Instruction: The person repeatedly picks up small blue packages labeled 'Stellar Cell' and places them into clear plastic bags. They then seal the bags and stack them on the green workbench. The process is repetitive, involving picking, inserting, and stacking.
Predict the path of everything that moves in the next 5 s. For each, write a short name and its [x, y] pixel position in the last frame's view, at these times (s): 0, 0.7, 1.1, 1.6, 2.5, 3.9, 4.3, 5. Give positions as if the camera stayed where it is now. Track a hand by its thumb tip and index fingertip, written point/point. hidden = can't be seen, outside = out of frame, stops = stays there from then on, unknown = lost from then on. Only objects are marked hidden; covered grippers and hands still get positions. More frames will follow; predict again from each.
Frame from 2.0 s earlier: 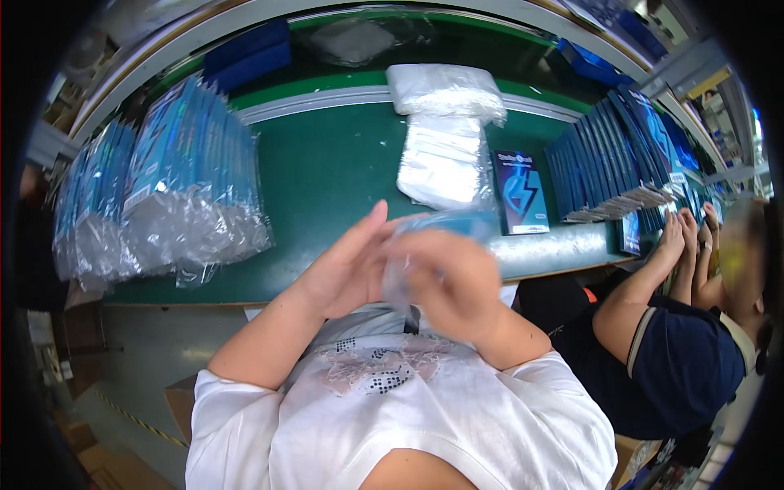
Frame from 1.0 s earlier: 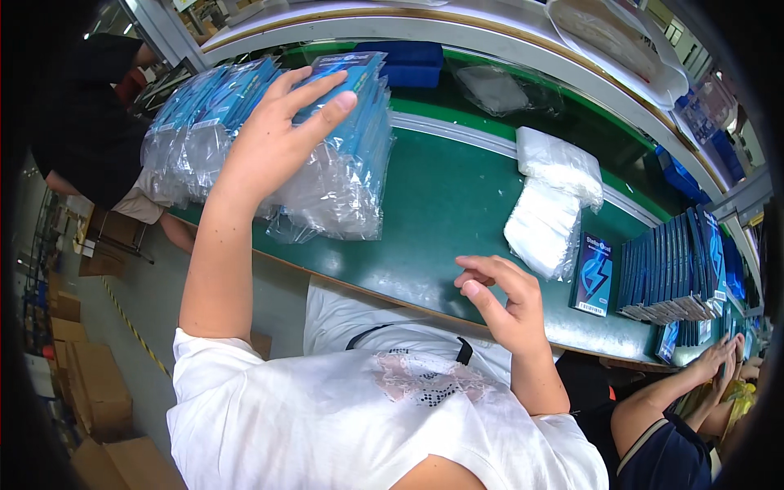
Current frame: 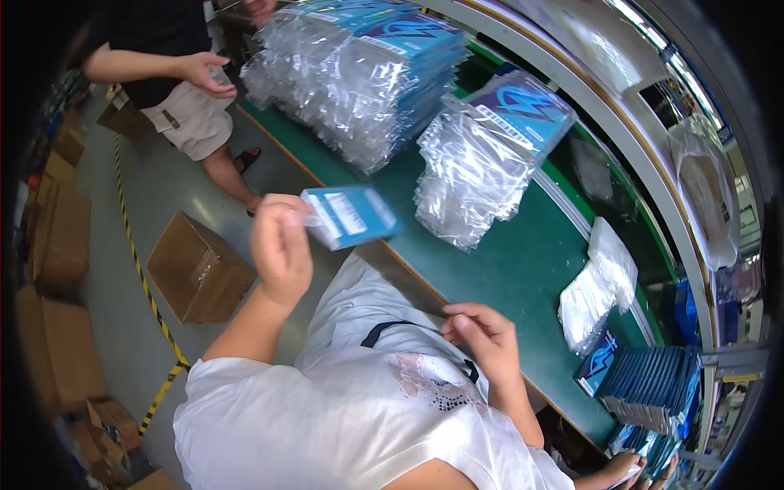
blue Stellar Cell package in clear bag: [348, 216] [544, 314] [535, 296] [517, 93] [516, 96] [563, 112] [532, 123] [534, 109]
left hand: [290, 210]/[298, 217] [468, 214]/[457, 174] [528, 282]/[526, 264] [488, 74]/[482, 71] [509, 57]/[522, 86] [491, 61]/[505, 85] [481, 63]/[495, 86] [470, 58]/[486, 81]
right hand: [459, 319]/[448, 309] [534, 355]/[549, 316] [604, 332]/[553, 296] [552, 261]/[527, 238] [558, 95]/[524, 108] [604, 118]/[606, 112] [512, 53]/[529, 54] [517, 33]/[544, 54]

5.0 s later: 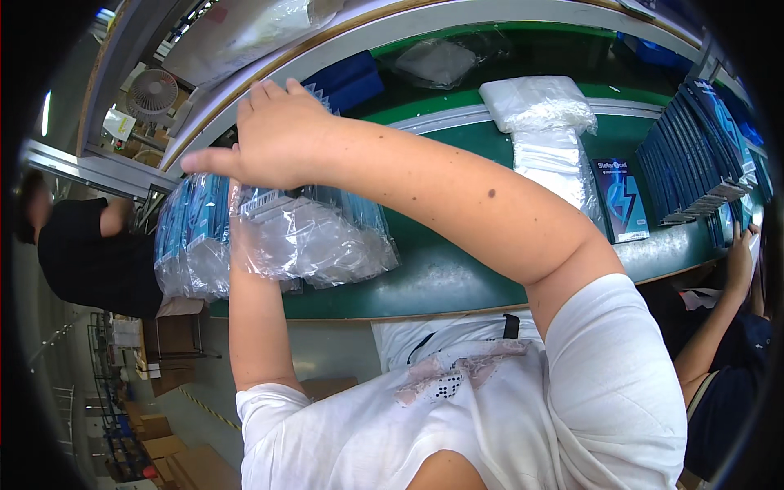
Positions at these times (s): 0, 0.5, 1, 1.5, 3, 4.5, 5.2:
blue Stellar Cell package: [621, 198] [621, 198] [621, 198] [631, 232] [553, 254] [264, 130] [268, 149]
clear plastic bag: hidden hidden hidden [549, 182] [548, 210] [266, 142] [263, 163]
left hand: [243, 159]/[274, 148] [246, 167]/[276, 158] [375, 309]/[381, 314] [517, 208]/[533, 199] [522, 254]/[521, 233] [284, 147]/[237, 108] [287, 149]/[241, 130]
right hand: [191, 170]/[250, 100] [372, 124]/[363, 151] [591, 178]/[609, 155] [619, 249]/[647, 213] [568, 253]/[571, 248] [506, 318]/[493, 291] [517, 285]/[509, 269]

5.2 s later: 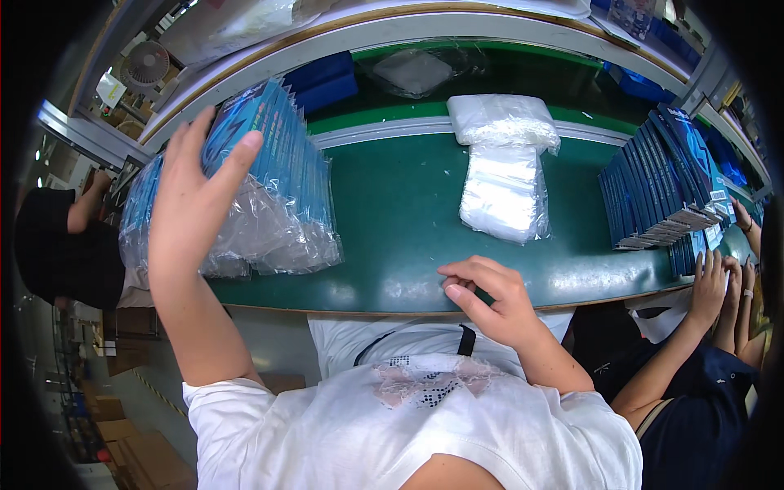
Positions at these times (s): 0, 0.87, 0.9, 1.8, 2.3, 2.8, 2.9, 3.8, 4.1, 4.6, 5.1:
blue Stellar Cell package: [696, 153] [696, 153] [696, 153] [691, 142] [709, 174] [529, 268] [508, 276] [511, 238] [522, 225] [514, 212] [517, 156]
clear plastic bag: hidden hidden hidden hidden hidden [509, 190] [509, 190] [503, 171] [494, 171] [510, 184] [526, 176]
left hand: [246, 134]/[213, 112] [488, 480]/[488, 485] [487, 476]/[486, 484] [469, 205]/[482, 193] [483, 146]/[464, 126] [478, 195]/[485, 187] [479, 197]/[487, 190] [487, 170]/[491, 175] [482, 182]/[491, 174] [516, 184]/[513, 166] [508, 249]/[529, 241]
right hand: [453, 289]/[446, 273] [481, 288]/[474, 278] [489, 286]/[483, 276] [680, 154]/[701, 129] [690, 208]/[719, 148] [547, 253]/[534, 233] [525, 262]/[509, 230] [524, 228]/[520, 196] [536, 218]/[535, 182] [552, 204]/[549, 223] [587, 238]/[588, 215]

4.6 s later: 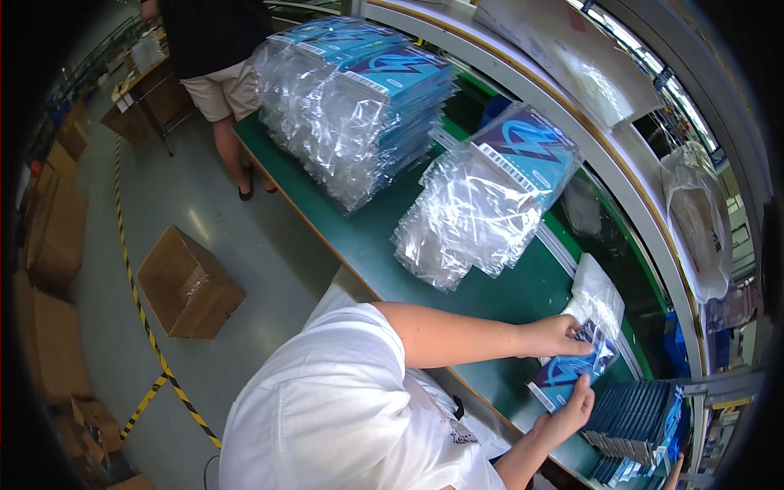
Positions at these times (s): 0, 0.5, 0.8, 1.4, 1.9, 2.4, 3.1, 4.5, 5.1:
blue Stellar Cell package: [571, 367] [622, 350] [575, 374] [508, 258] [505, 267] [505, 267] [505, 267] [505, 267] hidden
blue Stellar Cell package: [670, 419] [670, 419] [670, 419] [670, 419] [670, 413] [523, 424] [510, 404] [553, 330] [495, 264]
clear plastic bag: [583, 349] [613, 364] [580, 376] [520, 275] [516, 285] [516, 285] [516, 285] [516, 285] hidden
clear plastic bag: hidden hidden hidden hidden [570, 348] [570, 348] [562, 350] [545, 332] [486, 274]
left hand: [585, 352]/[587, 336] [560, 390]/[567, 392] [535, 346]/[548, 359] [499, 312]/[520, 291] [529, 347]/[544, 350] [531, 354]/[539, 351] [529, 350]/[531, 347] [525, 328]/[545, 314] [524, 353]/[544, 341]
right hand: [587, 379]/[575, 388] [598, 417]/[613, 407] [510, 374]/[527, 347] [653, 411]/[664, 406] [663, 411]/[691, 407] [547, 424]/[546, 396] [532, 404]/[539, 383] [545, 400]/[569, 380] [657, 407]/[674, 414]

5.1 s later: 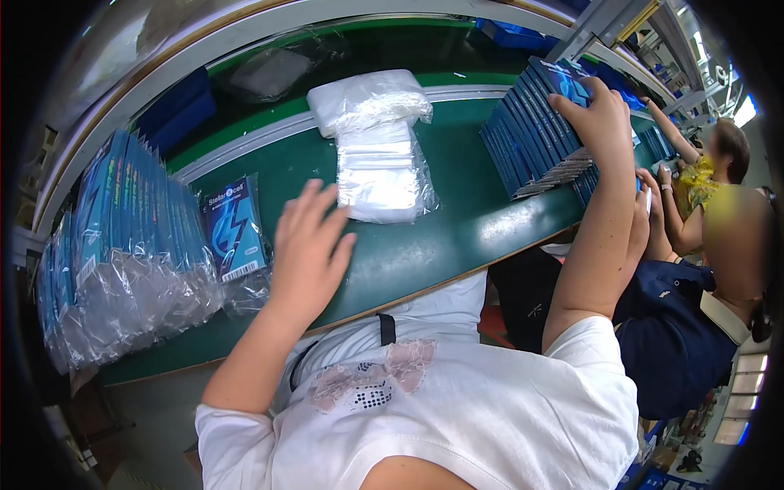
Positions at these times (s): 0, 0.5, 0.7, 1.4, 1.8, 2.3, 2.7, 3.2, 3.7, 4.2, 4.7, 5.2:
blue Stellar Cell package: [571, 92] [533, 120] [445, 230] [422, 225] [419, 218] [374, 196] [393, 251] [334, 207] [399, 204] [385, 217] [332, 244] [289, 235]
clear plastic bag: hidden [381, 177] [381, 177] [371, 171] [376, 183] [351, 193] [380, 267] [323, 226] [393, 220] [381, 230] [334, 260] [293, 249]
left hand: [344, 241]/[344, 211] [353, 217]/[369, 201] [348, 212]/[364, 188] [355, 201]/[360, 186] [369, 206]/[365, 188] [358, 210]/[365, 190] [359, 234]/[398, 238] [320, 248]/[318, 201] [352, 278]/[349, 236] [345, 267]/[346, 255] [286, 203]/[338, 199] [240, 202]/[284, 185]
right hand: [553, 99]/[583, 84] [528, 146]/[560, 86] [448, 203]/[420, 205] [424, 221]/[418, 191] [426, 208]/[430, 194] [389, 260]/[399, 166] [394, 239]/[391, 227] [374, 259]/[383, 200] [412, 187]/[376, 184] [387, 205]/[362, 203] [342, 200]/[318, 222] [346, 289]/[334, 245]

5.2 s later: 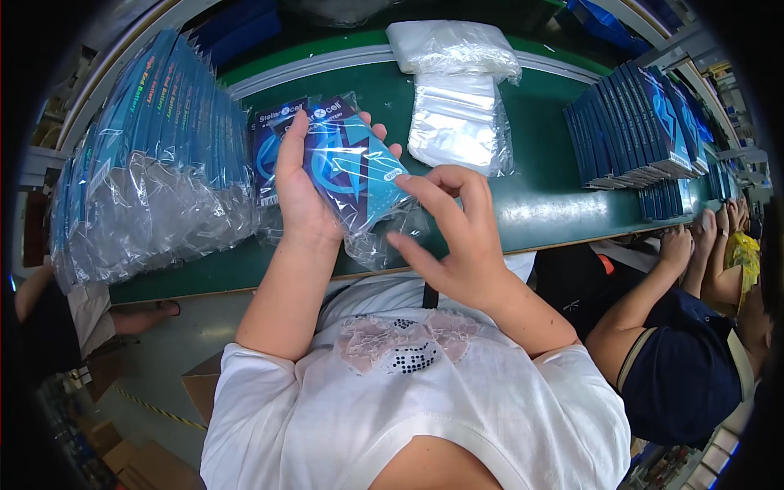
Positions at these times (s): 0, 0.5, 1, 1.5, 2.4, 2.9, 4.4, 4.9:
blue Stellar Cell package: [350, 164] [357, 178] [320, 167] [312, 171] [330, 193] [349, 198] [346, 187] [352, 190]
clear plastic bag: [356, 179] [367, 192] [335, 181] [323, 178] [335, 198] [351, 204] [356, 198] [360, 205]
left hand: [302, 117]/[358, 108] [329, 123]/[355, 129] [261, 137]/[303, 112] [272, 159]/[296, 104] [360, 202]/[307, 100] [367, 210]/[328, 110] [299, 144]/[341, 136] [306, 141]/[357, 135]
right hand: [405, 237]/[408, 185] [439, 214]/[444, 201] [458, 272]/[463, 260] [399, 225]/[385, 216] [435, 224]/[400, 233] [434, 242]/[404, 189] [391, 276]/[348, 239] [415, 266]/[369, 232]

